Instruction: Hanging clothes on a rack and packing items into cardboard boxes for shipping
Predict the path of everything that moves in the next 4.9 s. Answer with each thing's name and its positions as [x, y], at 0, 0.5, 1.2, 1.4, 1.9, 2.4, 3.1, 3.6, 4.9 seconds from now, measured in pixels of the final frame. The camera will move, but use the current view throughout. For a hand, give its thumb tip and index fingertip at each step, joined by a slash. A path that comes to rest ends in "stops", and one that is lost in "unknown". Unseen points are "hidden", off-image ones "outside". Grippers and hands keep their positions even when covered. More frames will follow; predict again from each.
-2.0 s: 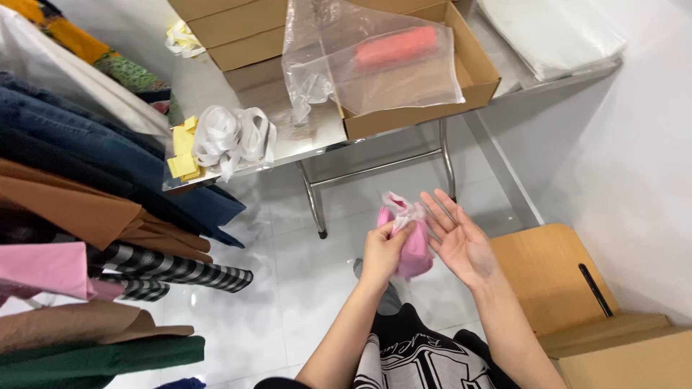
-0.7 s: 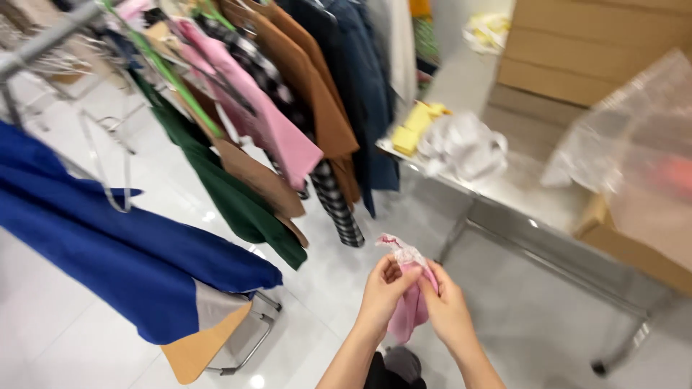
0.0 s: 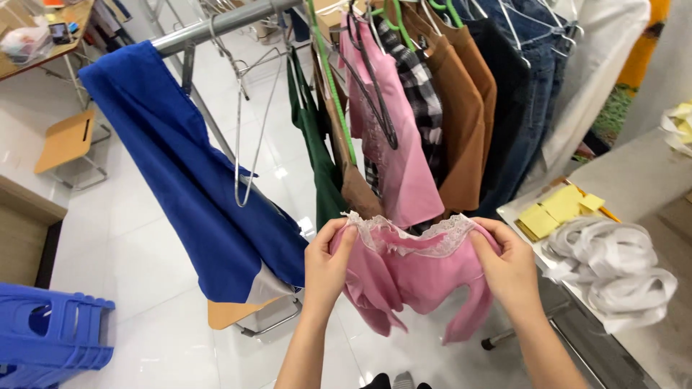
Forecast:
pink lace-trimmed top: [416, 270] [338, 236] [334, 234] [347, 236] [398, 262] [438, 283] [410, 289] [409, 277] [409, 278]
green plastic hanger: [332, 92] [332, 92] [328, 44] [345, 73] [446, 173] [505, 207] [512, 216] [554, 236] [477, 252]
left hand: [354, 229]/[358, 225] [332, 179]/[335, 178] [319, 181]/[326, 182] [334, 184]/[342, 188] [405, 209]/[409, 217] [457, 241]/[450, 248] [429, 247]/[429, 249] [426, 239]/[428, 239] [351, 238]/[355, 237]
right hand: [473, 235]/[469, 218] [368, 135]/[361, 116] [338, 100]/[336, 85] [356, 128]/[359, 123] [446, 260]/[434, 261] [571, 266]/[555, 240] [570, 254]/[554, 265] [557, 248]/[547, 271] [524, 219]/[554, 249]

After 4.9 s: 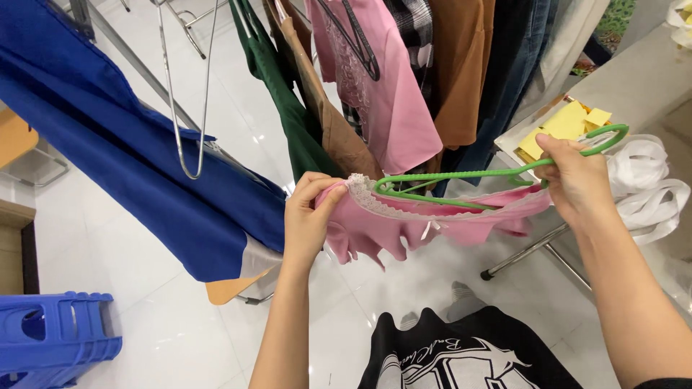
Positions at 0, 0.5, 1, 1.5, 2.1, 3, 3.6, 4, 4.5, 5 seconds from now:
pink lace-trimmed top: [416, 221] [407, 227] [409, 229] [414, 226] [438, 236] [506, 265] [475, 248] [369, 166] [337, 110] [335, 147]
green plastic hanger: [487, 182] [469, 178] [422, 186] [388, 185] [404, 179] [448, 180] [418, 131] outside stops
left hand: [343, 186]/[348, 185] [331, 190]/[336, 186] [336, 200]/[340, 197] [311, 206]/[316, 200] [369, 207]/[361, 178] [400, 181]/[406, 179] [378, 185]/[352, 149] [358, 174]/[338, 143] [360, 195]/[347, 173] [433, 239]/[437, 221]
right hand: [539, 136]/[578, 164] [515, 131]/[550, 155] [427, 152]/[451, 172] [410, 159]/[406, 152] [416, 161]/[411, 152] [569, 231]/[530, 221] [523, 217]/[485, 187] [345, 55]/[328, 36] [317, 30]/[319, 1] [462, 148]/[453, 132]

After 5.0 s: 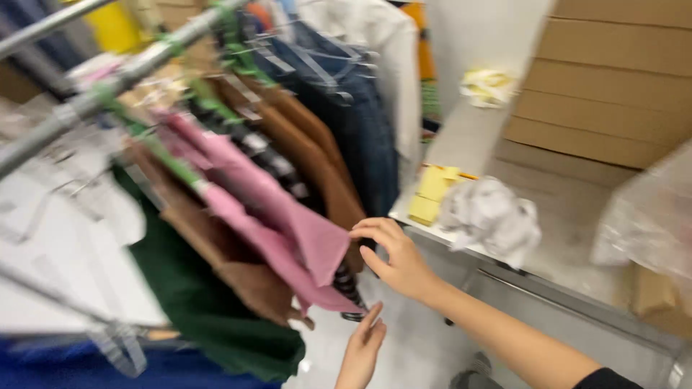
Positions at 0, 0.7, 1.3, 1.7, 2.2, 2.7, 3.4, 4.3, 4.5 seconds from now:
empty clear zip bag: [649, 221] [649, 221] [632, 265] [658, 300] [662, 299] [658, 350] [679, 361] outside outside
left hand: [383, 325]/[380, 305] outside outside outside/[647, 315] [578, 302]/[577, 292] [638, 321]/[624, 328] [628, 302]/[615, 304] [663, 318]/[656, 300] outside
right hand: [363, 248]/[351, 237] outside outside outside outside outside outside outside outside

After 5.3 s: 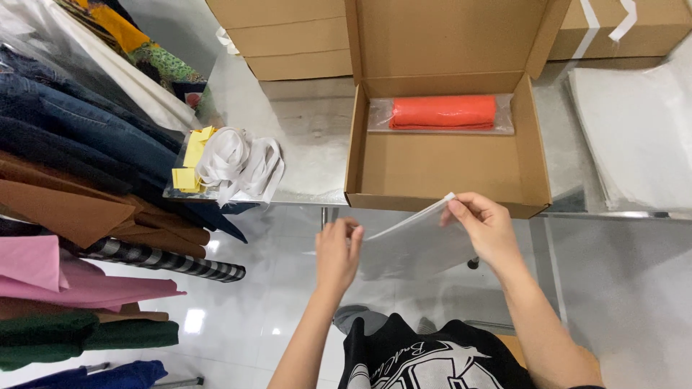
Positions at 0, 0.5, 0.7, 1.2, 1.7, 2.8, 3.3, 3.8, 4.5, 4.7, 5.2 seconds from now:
empty clear zip bag: [405, 249] [428, 251] [432, 257] [443, 220] [442, 186] [444, 230] [450, 188] [407, 141] [389, 138] [389, 150] [382, 139]
left hand: [362, 227]/[357, 229] [422, 220]/[418, 223] [423, 226]/[418, 231] [319, 240]/[320, 243] [357, 242]/[363, 245] [347, 218]/[343, 237] [322, 179]/[325, 174] [282, 96]/[282, 85] [318, 114]/[308, 100] [327, 131]/[323, 136] [319, 121]/[323, 128]
right hand: [449, 203]/[443, 203] [425, 217]/[419, 225] [436, 214]/[429, 219] [529, 145]/[521, 154] [546, 118]/[553, 112] [549, 214]/[547, 220] [584, 155]/[587, 146] [509, 106]/[527, 67] [451, 100]/[468, 90] [453, 124]/[460, 130] [459, 128]/[464, 129]

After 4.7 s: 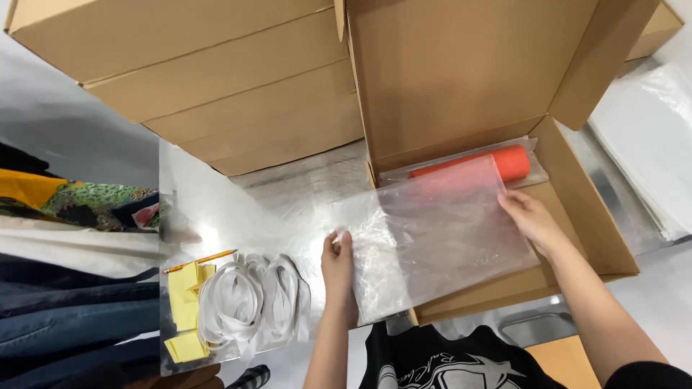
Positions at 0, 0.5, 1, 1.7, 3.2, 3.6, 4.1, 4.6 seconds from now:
empty clear zip bag: [427, 238] [421, 236] [604, 225] [651, 155] [663, 145] stops
clear bag with rolled orange garment: [467, 173] [467, 173] [467, 173] [467, 173] [466, 160] [462, 184] [495, 198] [489, 215]
left hand: [347, 234]/[338, 234] [340, 234]/[346, 238] [538, 227]/[520, 172] outside/[681, 91] [458, 234]/[458, 227] [458, 231]/[450, 220] [458, 207]/[467, 200] [454, 227]/[453, 234]
right hand: [497, 195]/[498, 193] [509, 202]/[512, 199] outside outside [486, 191]/[470, 148] [474, 206]/[473, 175] [504, 193]/[489, 198] [496, 219]/[505, 164]

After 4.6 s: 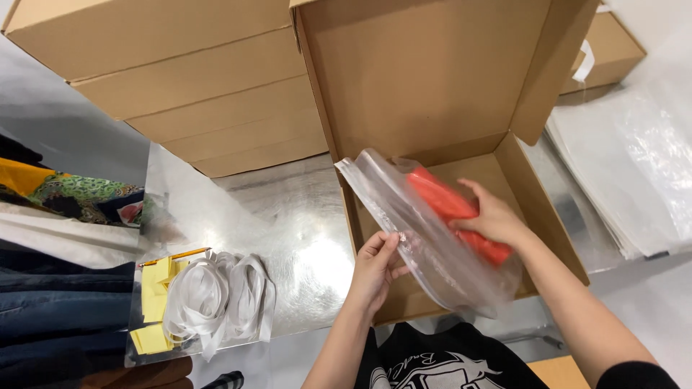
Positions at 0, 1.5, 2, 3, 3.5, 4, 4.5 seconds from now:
clear bag with rolled orange garment: [438, 227] [462, 335] [467, 344] [470, 345] [471, 342] [471, 341] [476, 347]
left hand: [397, 234]/[396, 242] outside outside outside outside outside outside
right hand: [442, 230]/[456, 179] outside outside outside outside outside outside

